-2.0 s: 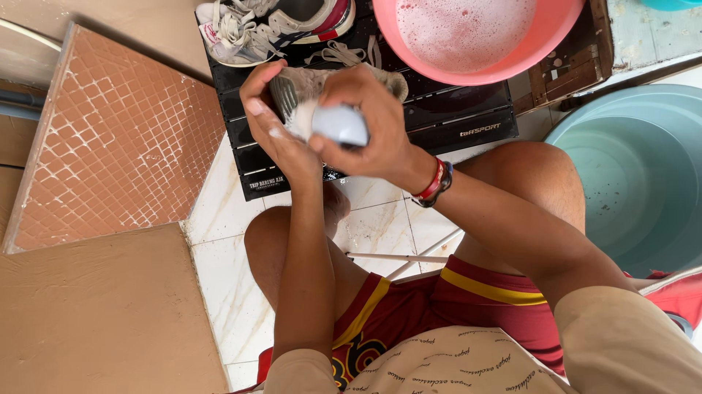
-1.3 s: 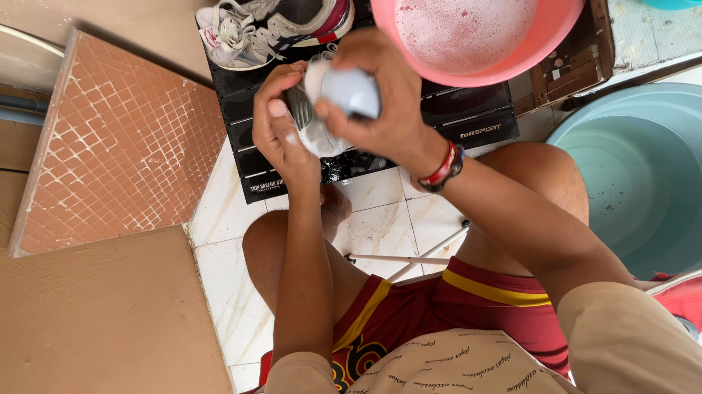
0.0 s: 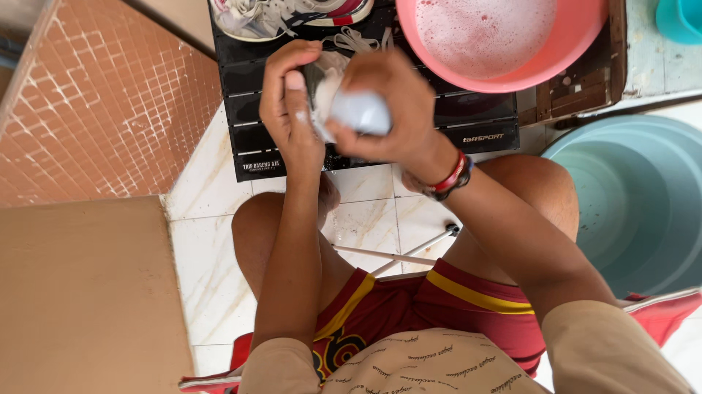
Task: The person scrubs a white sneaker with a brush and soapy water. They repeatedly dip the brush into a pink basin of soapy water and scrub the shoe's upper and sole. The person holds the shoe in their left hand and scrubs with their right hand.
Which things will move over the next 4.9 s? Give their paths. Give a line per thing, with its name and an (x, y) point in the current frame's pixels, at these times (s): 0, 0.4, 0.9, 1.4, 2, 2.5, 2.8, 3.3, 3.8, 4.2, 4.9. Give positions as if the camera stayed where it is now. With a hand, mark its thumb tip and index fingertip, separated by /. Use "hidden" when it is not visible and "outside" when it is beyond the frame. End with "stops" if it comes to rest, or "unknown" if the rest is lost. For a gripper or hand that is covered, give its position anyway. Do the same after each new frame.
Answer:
white sneaker without laces: (326, 88) (338, 102) (332, 107) (321, 89) (320, 103) (322, 87) (321, 104) (324, 87) (321, 106) (330, 109) (331, 109)
light blue scrub brush: (355, 111) (370, 71) (369, 78) (337, 148) (355, 89) (342, 139) (358, 87) (335, 148) (355, 78) (365, 77) (367, 71)
left hand: (290, 80)/(317, 61) (291, 80)/(317, 62) (292, 82)/(322, 63) (272, 72)/(311, 60) (274, 66)/(311, 54) (275, 66)/(311, 55) (275, 65)/(311, 55) (270, 66)/(306, 56) (274, 71)/(311, 58) (294, 76)/(326, 66) (293, 75)/(324, 65)
right hand: (328, 119)/(348, 87) (338, 84)/(362, 51) (339, 100)/(360, 60) (318, 149)/(333, 121) (326, 103)/(353, 67) (317, 149)/(331, 117) (328, 105)/(351, 73) (316, 147)/(327, 114) (321, 102)/(342, 63) (332, 100)/(353, 58) (340, 93)/(358, 52)

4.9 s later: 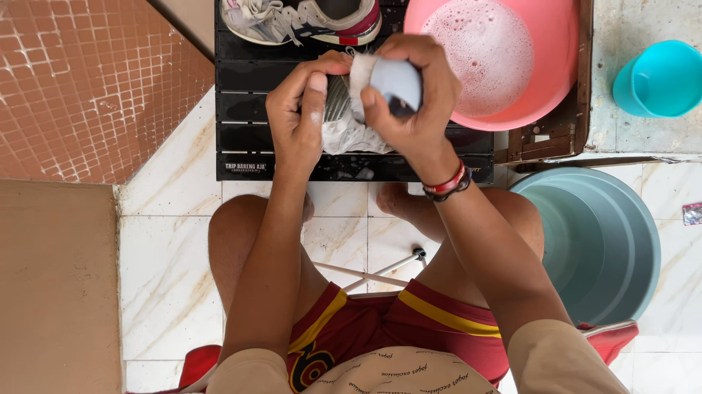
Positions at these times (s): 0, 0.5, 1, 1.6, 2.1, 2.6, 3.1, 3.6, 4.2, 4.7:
white sneaker without laces: (346, 115) (337, 89) (334, 92) (338, 90) (341, 88) (337, 85) (334, 89) (331, 85) (329, 88) (331, 81)
light blue scrub brush: (389, 84) (353, 129) (350, 139) (351, 140) (345, 150) (350, 130) (361, 110) (357, 121) (337, 146) (346, 121)
left hand: (317, 76)/(345, 72) (299, 65)/(331, 59) (299, 60)/(329, 55) (305, 60)/(332, 57) (306, 56)/(334, 55) (307, 54)/(333, 50) (309, 53)/(330, 47) (310, 49)/(331, 46) (298, 52)/(317, 48) (311, 55)/(323, 46)
right hand: (362, 100)/(382, 65) (324, 145)/(343, 110) (329, 138)/(345, 106) (322, 144)/(344, 116) (320, 148)/(336, 121) (324, 133)/(344, 106) (328, 117)/(353, 89) (325, 131)/(345, 103) (308, 154)/(323, 134) (312, 135)/(333, 98)

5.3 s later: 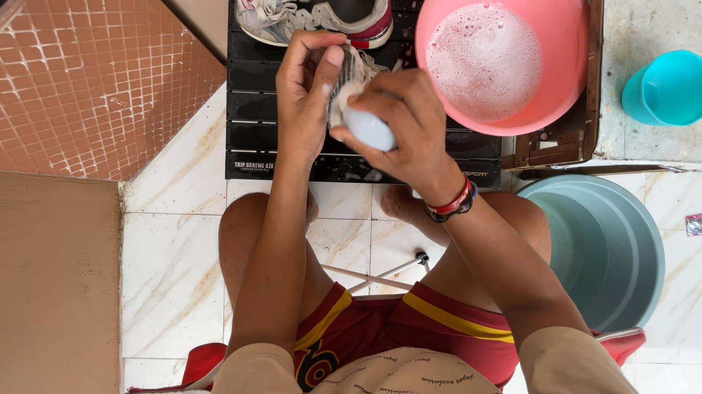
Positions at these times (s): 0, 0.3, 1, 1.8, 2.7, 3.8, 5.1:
white sneaker without laces: (353, 79) (347, 80) (380, 97) (378, 100) (367, 116) (373, 121) (373, 128)
light blue scrub brush: (366, 125) (356, 128) (423, 97) (464, 78) (400, 82) (408, 90) (413, 96)
left hand: (335, 50)/(341, 45) (324, 51)/(328, 46) (308, 62)/(329, 44) (320, 49)/(336, 27) (331, 68)/(353, 61) (328, 93)/(342, 93) (324, 97)/(342, 99)

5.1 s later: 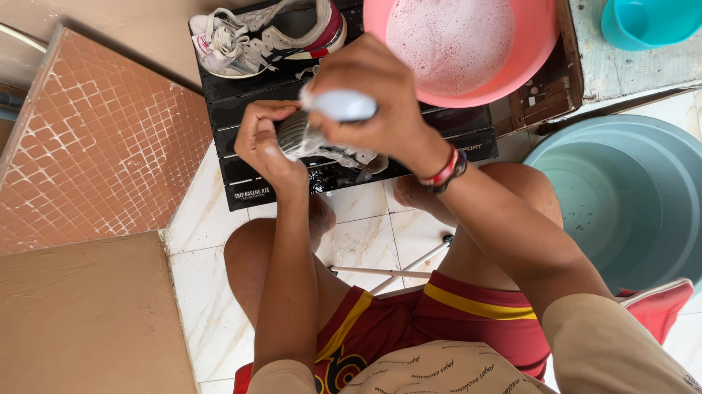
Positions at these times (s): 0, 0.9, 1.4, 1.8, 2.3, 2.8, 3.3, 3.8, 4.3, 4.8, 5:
white sneaker without laces: (326, 140) (302, 129) (325, 129) (330, 135) (332, 132) (329, 133) (305, 134) (314, 136) (324, 138) (334, 129) (331, 131)
light blue scrub brush: (339, 105) (334, 128) (342, 88) (346, 98) (349, 82) (347, 89) (323, 116) (320, 117) (336, 96) (345, 76) (320, 133)
left hand: (267, 126)/(289, 120) (270, 118)/(292, 113) (262, 118)/(281, 108) (277, 119)/(292, 114) (275, 121)/(289, 116) (270, 119)/(285, 117) (269, 116)/(285, 116) (276, 121)/(284, 126) (274, 117)/(287, 116) stops
right hand: (307, 110)/(311, 91) (307, 139)/(305, 113) (317, 70)/(323, 68) (319, 95)/(318, 88) (321, 84)/(331, 71) (319, 90)/(326, 79) (299, 108)/(308, 93) (291, 110)/(303, 91) (306, 95)/(318, 80) (315, 76)/(326, 67) (290, 133)/(301, 117)

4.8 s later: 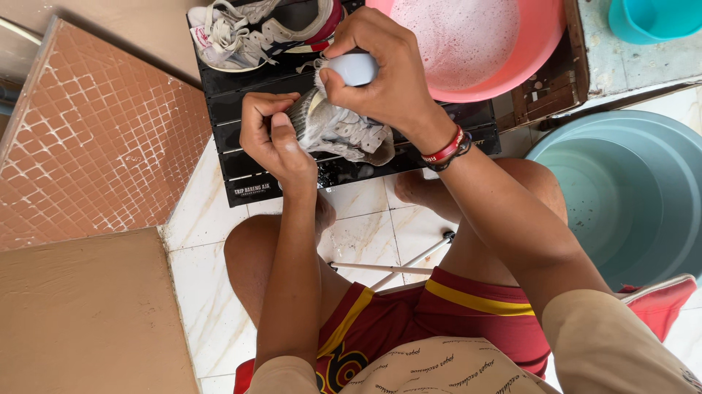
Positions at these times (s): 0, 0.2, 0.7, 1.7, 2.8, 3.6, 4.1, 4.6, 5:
light blue scrub brush: (349, 71) (325, 129) (340, 97) (348, 69) (353, 63) (350, 98) (355, 79) stops
right hand: (319, 72)/(330, 62) (294, 129)/(305, 113) (311, 100)/(318, 92) (327, 68)/(334, 63) (331, 63)/(338, 56) (322, 101)/(329, 83) (327, 80)/(336, 69) (322, 97)/(330, 86) (326, 86)/(336, 76)

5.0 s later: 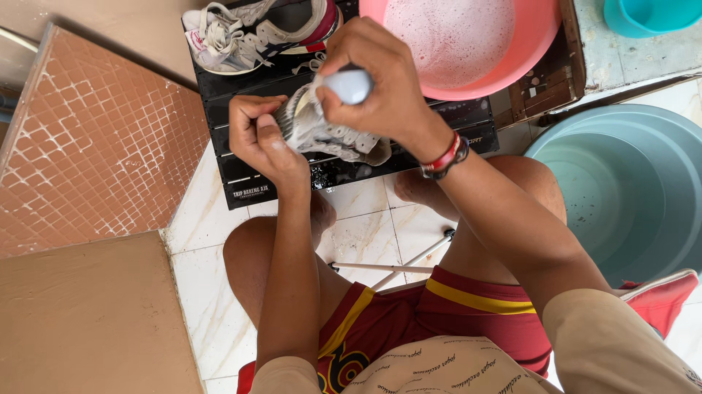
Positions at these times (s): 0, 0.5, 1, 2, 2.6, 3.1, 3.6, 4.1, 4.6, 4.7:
white sneaker without laces: (329, 129) (288, 114) (292, 116) (328, 127) (309, 128) (292, 129) (308, 129) (326, 130) (319, 120) (317, 119)
light blue scrub brush: (344, 86) (322, 128) (328, 125) (344, 78) (321, 145) (328, 127) (316, 133) (337, 85) (432, 37) (437, 49)
left hand: (263, 116)/(277, 117) (264, 117)/(280, 117) (268, 117)/(280, 118) (262, 114)/(275, 117) (265, 122)/(279, 121) (267, 123)/(280, 124) (282, 116)/(284, 127) (267, 119)/(280, 120) (226, 114)/(265, 89) (230, 114)/(262, 89)
right hand: (317, 88)/(326, 78) (291, 129)/(303, 113) (297, 125)/(306, 110) (315, 76)/(323, 70) (294, 135)/(306, 122) (298, 115)/(310, 107) (286, 140)/(298, 120) (313, 85)/(319, 74) (414, 47)/(431, 19) (416, 52)/(436, 23)

